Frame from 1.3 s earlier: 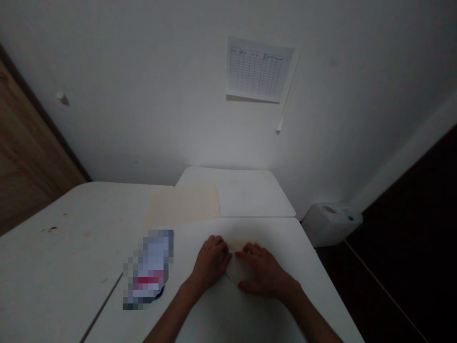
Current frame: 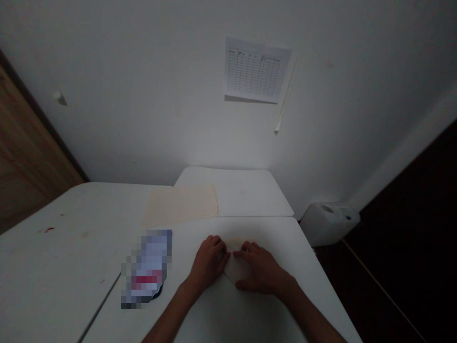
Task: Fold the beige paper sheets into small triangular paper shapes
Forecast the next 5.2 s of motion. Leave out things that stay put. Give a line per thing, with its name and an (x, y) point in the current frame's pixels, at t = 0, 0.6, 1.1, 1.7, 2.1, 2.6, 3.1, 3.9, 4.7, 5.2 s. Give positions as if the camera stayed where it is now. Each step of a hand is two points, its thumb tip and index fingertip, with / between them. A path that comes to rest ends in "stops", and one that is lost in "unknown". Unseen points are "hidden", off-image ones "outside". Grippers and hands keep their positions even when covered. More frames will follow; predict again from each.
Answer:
left hand: (227, 253)/(227, 254) (220, 296)/(237, 288) (220, 295)/(234, 286) (219, 287)/(232, 279) (219, 287)/(232, 279) (219, 289)/(232, 280) (218, 289)/(232, 281) (215, 286)/(228, 276) (203, 267)/(210, 257) (207, 270)/(215, 259)

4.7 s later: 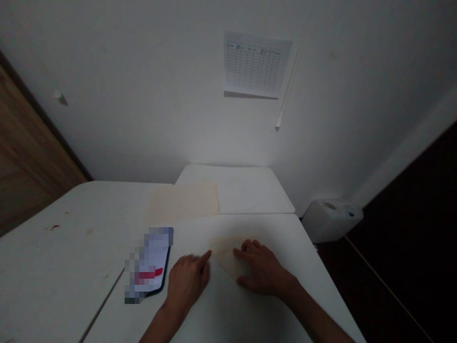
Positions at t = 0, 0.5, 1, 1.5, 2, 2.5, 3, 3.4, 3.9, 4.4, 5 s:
left hand: (204, 263)/(211, 253) (208, 267)/(216, 255) (230, 265)/(231, 266) (231, 268)/(237, 252) (234, 270)/(237, 250) (234, 269)/(238, 262) (233, 280)/(239, 263) (234, 280)/(238, 273) (237, 281)/(237, 273) (233, 276)/(234, 281) (233, 279)/(235, 285)
right hand: (241, 286)/(234, 252) (240, 287)/(233, 251) (242, 284)/(237, 258) (247, 289)/(236, 286) (249, 291)/(237, 291) (272, 286)/(259, 271) (274, 281)/(257, 270) (261, 274)/(255, 275) (251, 265)/(247, 261) (243, 255)/(239, 245) (240, 255)/(236, 244)

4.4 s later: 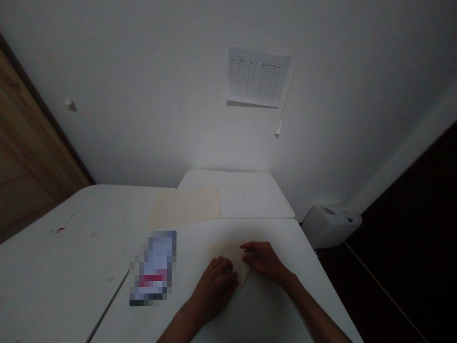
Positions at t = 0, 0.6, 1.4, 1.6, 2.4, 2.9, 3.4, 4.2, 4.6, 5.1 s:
left hand: (235, 280)/(235, 285) (235, 283)/(237, 289) (236, 286)/(237, 288) stops
right hand: (245, 259)/(240, 249) (241, 259)/(237, 248) (244, 256)/(238, 246) (244, 256)/(239, 242) (244, 257)/(239, 243) (245, 254)/(242, 248) (254, 296)/(241, 291) (259, 280)/(250, 270) (263, 264)/(257, 256) (248, 275)/(239, 261)

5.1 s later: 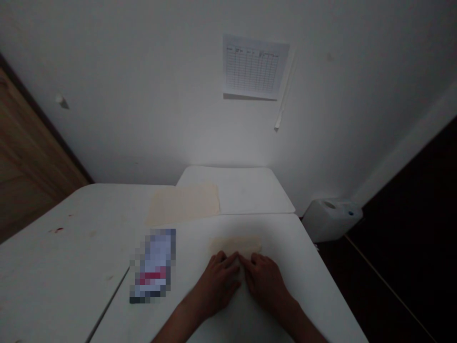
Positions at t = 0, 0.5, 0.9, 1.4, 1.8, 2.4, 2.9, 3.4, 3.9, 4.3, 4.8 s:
left hand: (235, 284)/(240, 278) (234, 284)/(238, 279) (236, 281)/(239, 277) (235, 282)/(239, 277) (236, 281)/(240, 276) (236, 279)/(239, 277) (233, 275)/(240, 273) (230, 273)/(238, 273) (228, 272)/(232, 272) (221, 275)/(226, 270) (206, 259)/(207, 252)
right hand: (248, 270)/(239, 257) (264, 259)/(258, 249) (260, 269)/(250, 260) (265, 265)/(255, 256) (265, 254)/(259, 245) (265, 261)/(258, 247) (256, 257)/(252, 256) (242, 276)/(236, 261) (239, 284)/(234, 255) stops

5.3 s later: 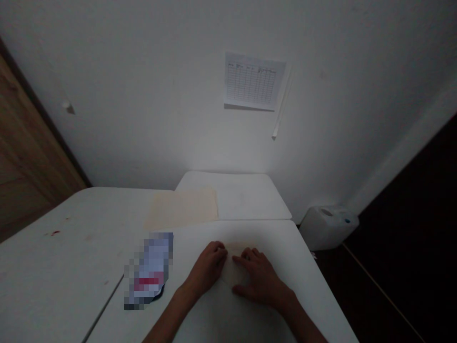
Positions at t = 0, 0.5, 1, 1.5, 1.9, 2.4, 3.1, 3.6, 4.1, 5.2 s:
left hand: (223, 256)/(230, 257) (219, 254)/(223, 254) (219, 254)/(224, 245) (217, 254)/(223, 242) (218, 256)/(223, 249) (218, 258)/(223, 258) (217, 262)/(223, 262) (207, 261)/(218, 257) (209, 255)/(214, 253) (194, 268)/(208, 254)
right hand: (237, 291)/(233, 259) (233, 277)/(231, 257) (238, 255)/(235, 243) (238, 256)/(236, 241) (238, 256)/(235, 244) (239, 258)/(236, 256) (242, 263)/(236, 260) (234, 265)/(233, 264) (232, 257)/(229, 249) (234, 261)/(229, 257)

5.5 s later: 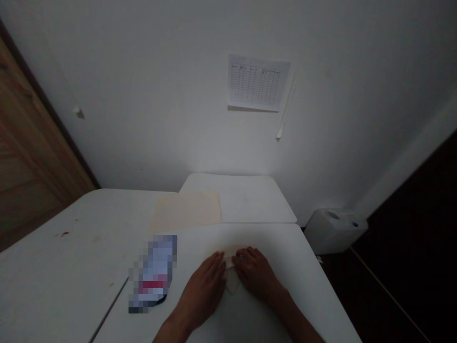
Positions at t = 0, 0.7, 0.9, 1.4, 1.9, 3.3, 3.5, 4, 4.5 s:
left hand: (220, 281)/(227, 264) (223, 283)/(232, 266) (223, 283)/(229, 264) (223, 283)/(229, 264) (224, 283)/(229, 265) (214, 275)/(216, 260) (207, 276)/(208, 261) (205, 274)/(205, 262) (208, 262)/(206, 261)
right hand: (238, 267)/(232, 262) (236, 264)/(231, 261) (236, 266)/(229, 260) (238, 265)/(231, 258) (262, 263)/(257, 257) (238, 266)/(230, 258) (238, 266)/(230, 258) (252, 264)/(245, 257) (253, 256)/(254, 256)

